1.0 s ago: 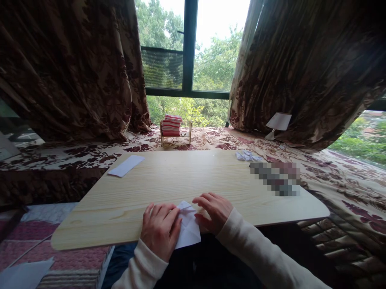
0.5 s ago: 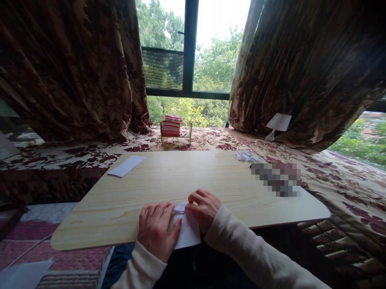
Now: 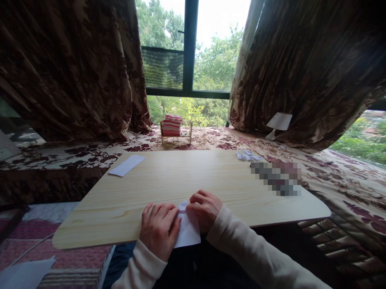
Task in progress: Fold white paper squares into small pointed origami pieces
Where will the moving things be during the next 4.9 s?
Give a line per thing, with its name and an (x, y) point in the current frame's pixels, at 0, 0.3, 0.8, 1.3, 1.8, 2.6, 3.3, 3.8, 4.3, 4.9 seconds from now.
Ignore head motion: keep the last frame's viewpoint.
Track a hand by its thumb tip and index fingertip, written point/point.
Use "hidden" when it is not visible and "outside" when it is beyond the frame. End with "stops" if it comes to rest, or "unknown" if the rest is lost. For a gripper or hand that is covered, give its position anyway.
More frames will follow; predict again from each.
white folded origami paper: (187, 225) (188, 226) (184, 226) (188, 226) (194, 230) (205, 238) (202, 222) (200, 190) (195, 188) (195, 195)
left hand: (178, 217)/(181, 211) (179, 217)/(185, 209) (179, 217)/(186, 209) (181, 218)/(187, 214) (185, 203)/(189, 205) (186, 221)/(186, 220) (191, 216)/(189, 227) (187, 203)/(187, 206) (184, 205)/(185, 209) (189, 208)/(190, 224)
right hand: (189, 210)/(187, 211) (189, 209)/(188, 211) (188, 214)/(185, 208) (197, 209)/(188, 201) (200, 217)/(194, 214) (204, 216)/(197, 204) (203, 200)/(200, 205) (198, 200)/(200, 215) (211, 200)/(208, 202) (200, 208)/(200, 211)

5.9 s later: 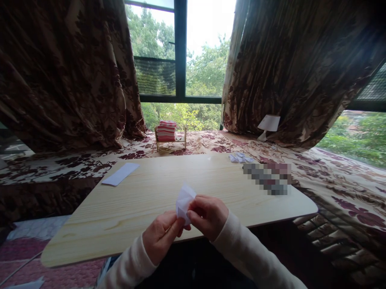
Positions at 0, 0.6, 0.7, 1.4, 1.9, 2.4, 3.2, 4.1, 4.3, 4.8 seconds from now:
white folded origami paper: (185, 203) (174, 204) (178, 205) (183, 196) stops
left hand: (186, 219)/(189, 233) (178, 211)/(179, 231) (179, 212)/(181, 232) (179, 213)/(171, 202) (179, 214)/(176, 211) (177, 212)/(175, 216) (178, 213)/(174, 214) stops
right hand: (191, 214)/(192, 220) (187, 211)/(187, 221) (184, 211)/(183, 217) (187, 212)/(191, 220) (186, 212)/(189, 221) (192, 202)/(193, 217) (182, 217)/(181, 220) (183, 216)/(181, 219) (185, 213)/(182, 219) (187, 212)/(186, 218)

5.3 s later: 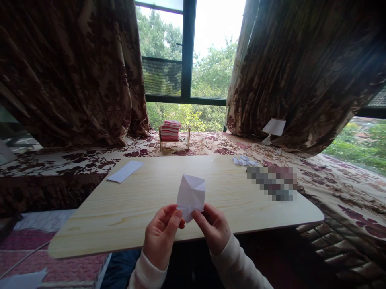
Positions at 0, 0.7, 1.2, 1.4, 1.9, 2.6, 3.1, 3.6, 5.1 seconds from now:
white folded origami paper: (191, 197) (189, 205) (189, 204) (192, 217) (187, 217) (189, 221) (184, 224) stops
left hand: (182, 211)/(180, 206) (186, 217)/(186, 233) (186, 219)/(184, 233) (184, 226)/(175, 244) (175, 222)/(179, 209) (180, 232)/(186, 223) (180, 232)/(186, 223) (180, 232)/(184, 221) (180, 235)/(185, 219)
right hand: (194, 212)/(190, 214) (196, 211)/(193, 223) (194, 213)/(195, 225) (196, 207)/(196, 212) (197, 208)/(200, 212) (194, 208)/(191, 208) (188, 225)/(192, 230) (190, 227)/(190, 231) (193, 231)/(187, 228)

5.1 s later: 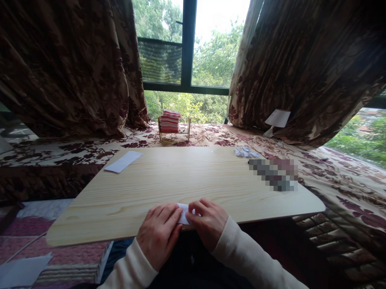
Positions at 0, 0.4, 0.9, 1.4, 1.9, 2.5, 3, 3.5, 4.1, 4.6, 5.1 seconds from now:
white folded origami paper: (184, 214) (185, 215) (188, 215) (192, 218) (192, 217) (193, 219) (193, 216) (191, 217) (191, 207) (195, 212) (188, 207)
left hand: (179, 225)/(184, 210) (178, 224)/(186, 210) (179, 226)/(187, 213) (187, 237)/(194, 217) (187, 236)/(195, 218) (188, 236)/(195, 217) (186, 233)/(194, 217) (182, 228)/(191, 221) (187, 214)/(189, 206) (190, 199)/(198, 200) (179, 197)/(187, 182)
right hand: (193, 221)/(186, 218) (195, 229)/(187, 223) (211, 222)/(198, 213) (198, 205)/(197, 199) (197, 209)/(195, 201) (201, 213)/(196, 208) (195, 203)/(191, 186) (195, 208)/(191, 207) (201, 220)/(196, 222) (203, 221)/(197, 223) (201, 220)/(198, 225)

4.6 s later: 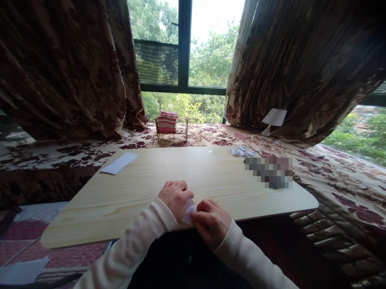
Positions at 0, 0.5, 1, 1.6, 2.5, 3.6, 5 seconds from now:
white folded origami paper: (189, 211) (183, 206) (182, 204) (182, 203) (182, 205) (180, 207) (182, 210)
left hand: (184, 199)/(193, 200) (174, 196)/(181, 182) (186, 220)/(185, 212) (183, 220)/(186, 210) (183, 221)/(187, 210) (174, 212)/(175, 202) (175, 210)/(180, 209)
right hand: (196, 220)/(191, 222) (194, 219)/(192, 224) (193, 220)/(189, 223) (188, 199)/(188, 202) (197, 206)/(186, 205) (188, 204)/(187, 206) (185, 206)/(185, 210)

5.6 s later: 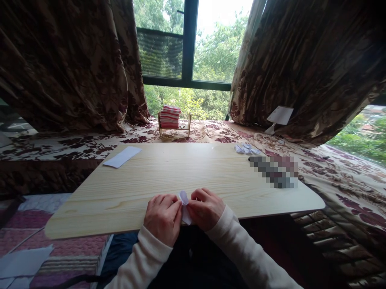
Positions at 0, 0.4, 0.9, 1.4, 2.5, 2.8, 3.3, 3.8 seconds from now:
left hand: (179, 206)/(183, 204) (180, 212)/(185, 206) (177, 215)/(184, 207) (183, 217)/(185, 204) (184, 224)/(189, 211) (186, 224)/(191, 208) (185, 222)/(191, 207) (184, 225)/(190, 207)
right hand: (189, 206)/(188, 210) (190, 206)/(187, 209) (194, 207)/(187, 209) (193, 209)/(186, 210) (196, 207)/(187, 209) (194, 207)/(187, 209) (189, 202)/(186, 200) (205, 203)/(194, 202)

